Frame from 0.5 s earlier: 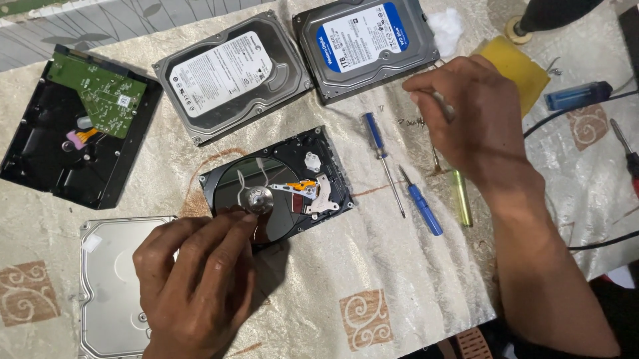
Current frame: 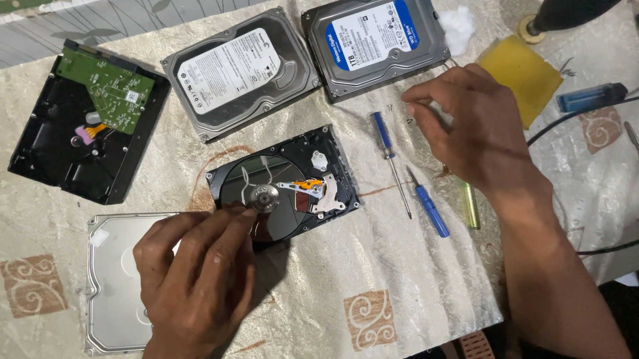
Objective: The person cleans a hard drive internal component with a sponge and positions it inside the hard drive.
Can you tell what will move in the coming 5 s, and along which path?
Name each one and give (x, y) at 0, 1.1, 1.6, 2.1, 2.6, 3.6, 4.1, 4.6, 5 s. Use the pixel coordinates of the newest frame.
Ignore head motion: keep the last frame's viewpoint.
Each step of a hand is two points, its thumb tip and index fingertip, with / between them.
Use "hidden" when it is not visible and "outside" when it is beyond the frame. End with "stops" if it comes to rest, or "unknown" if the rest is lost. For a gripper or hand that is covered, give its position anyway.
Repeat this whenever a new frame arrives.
long screwdriver with translucent blue handle: (390, 160) (390, 160) (390, 160) (390, 160) (390, 160) (390, 160) (390, 160) (379, 156) (394, 139)
tiny metal screw: (408, 121) (408, 121) (413, 122) (419, 123) (390, 145) (303, 211) (290, 217) (287, 204) (291, 202)
left hand: (248, 242)/(247, 213) (242, 236)/(242, 211) (240, 234)/(243, 211) (238, 231)/(240, 213) (243, 239)/(245, 213) (308, 224)/(298, 218) (286, 220)/(284, 217) (277, 208)/(280, 205) (288, 209)/(290, 199)
right hand: (410, 110)/(409, 96) (462, 100)/(431, 118) (463, 118)/(418, 128) (419, 134)/(415, 116) (413, 124)/(416, 115) (306, 218)/(307, 213) (350, 161)/(346, 149) (360, 128)/(376, 111) (388, 111)/(402, 70)

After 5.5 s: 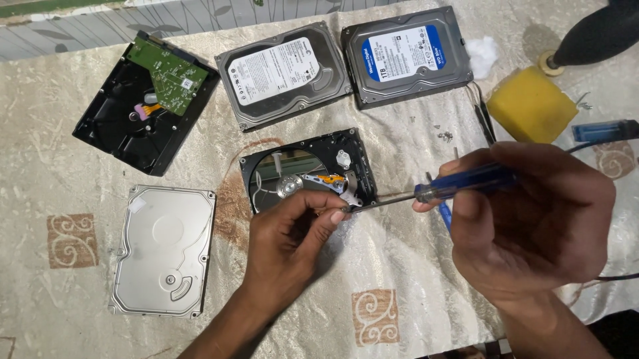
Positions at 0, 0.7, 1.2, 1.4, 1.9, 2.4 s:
long screwdriver with translucent blue handle: (431, 191) (411, 207) (401, 226) (404, 225) (449, 198) (470, 180)
right hand: (463, 181)/(493, 150) (430, 216)/(443, 188) (422, 244)/(443, 226) (428, 246)/(458, 233) (527, 214)/(566, 189) (500, 131)/(516, 101)

